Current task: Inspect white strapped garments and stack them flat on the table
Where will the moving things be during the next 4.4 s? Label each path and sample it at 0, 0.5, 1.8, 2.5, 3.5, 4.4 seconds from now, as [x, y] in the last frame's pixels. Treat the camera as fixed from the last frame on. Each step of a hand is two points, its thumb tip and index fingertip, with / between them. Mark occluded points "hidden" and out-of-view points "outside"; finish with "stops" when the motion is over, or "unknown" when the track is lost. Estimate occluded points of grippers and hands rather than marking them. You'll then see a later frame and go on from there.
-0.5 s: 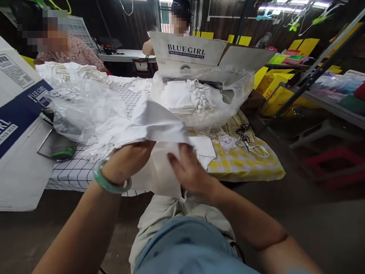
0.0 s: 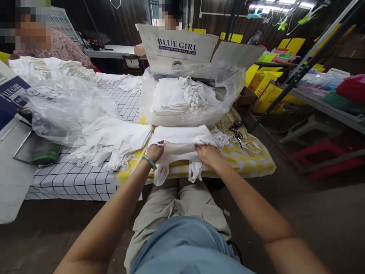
white strapped garment: [180, 151] [178, 149] [178, 152] [178, 151] [179, 147] [181, 183]
left hand: [166, 146]/[169, 149] [153, 170]/[158, 170] [149, 145]/[150, 144] [155, 144]/[153, 146] [152, 140]/[149, 141] [132, 177]/[130, 173]
right hand: [196, 149]/[198, 152] [203, 166]/[201, 169] [201, 139]/[203, 142] [202, 136]/[202, 141] [206, 134]/[206, 137] [231, 162]/[230, 160]

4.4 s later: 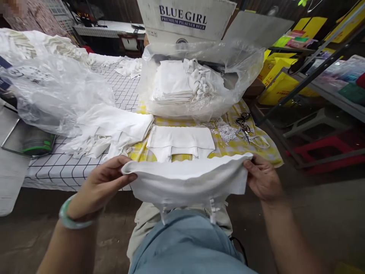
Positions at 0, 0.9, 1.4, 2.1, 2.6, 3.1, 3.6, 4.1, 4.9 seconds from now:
white strapped garment: [188, 181] [182, 142] [181, 142] [184, 141] [183, 143] [187, 144] [184, 146] [186, 149] [188, 151]
left hand: [134, 174]/[130, 168] [157, 128]/[154, 123] [156, 126]/[156, 121] [170, 135]/[167, 126] [162, 144]/[159, 136] [165, 144]/[162, 136] [154, 136]/[156, 132] [154, 132]/[152, 130] [153, 128]/[151, 123]
right hand: [246, 160]/[243, 157] [208, 130]/[209, 127] [208, 131]/[207, 128] [199, 135]/[200, 128] [210, 134]/[212, 137] [202, 136]/[204, 128] [166, 124]/[161, 125] [165, 125]/[159, 126] [158, 128]/[158, 125]

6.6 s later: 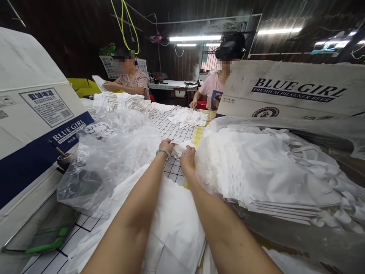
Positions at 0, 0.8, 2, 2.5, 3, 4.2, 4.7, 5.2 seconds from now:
white strapped garment: [168, 217] [168, 217] [157, 234] hidden hidden outside outside outside
left hand: [175, 144]/[175, 142] [136, 184]/[139, 183] [150, 194]/[144, 189] unknown
right hand: [184, 152]/[184, 144] [217, 238]/[213, 238] [164, 218]/[161, 191] unknown

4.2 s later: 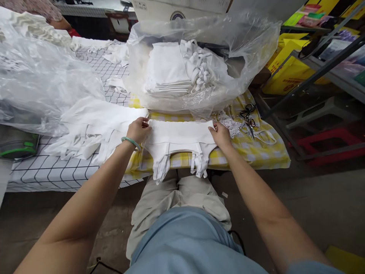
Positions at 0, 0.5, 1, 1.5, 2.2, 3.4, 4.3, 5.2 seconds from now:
white strapped garment: [103, 120] [103, 120] [103, 120] [99, 115] outside [184, 140] [183, 139] [180, 135]
left hand: [151, 129]/[150, 122] [142, 133]/[145, 123] [73, 105]/[71, 104] [74, 102]/[73, 103] unknown
right hand: [210, 127]/[210, 127] [203, 133]/[207, 124] [136, 117]/[143, 119] [132, 115]/[135, 118] [63, 46]/[84, 54] [211, 129]/[213, 127] [198, 133]/[201, 124] [137, 114]/[141, 114]

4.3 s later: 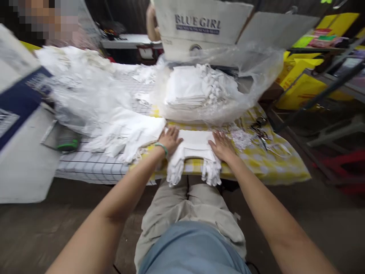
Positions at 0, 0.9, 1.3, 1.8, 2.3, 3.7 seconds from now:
white strapped garment: [136, 129] [136, 129] [137, 124] [133, 119] [98, 97] [195, 144]
left hand: [182, 137]/[179, 129] [112, 114]/[111, 113] [118, 110]/[119, 108] [113, 104]/[110, 100] [42, 69]/[31, 72] [175, 133]/[172, 133]
right hand: [209, 141]/[212, 133] [157, 121]/[160, 122] [156, 121]/[156, 122] [149, 110]/[154, 117] [144, 82]/[146, 86] [222, 138]/[223, 135]

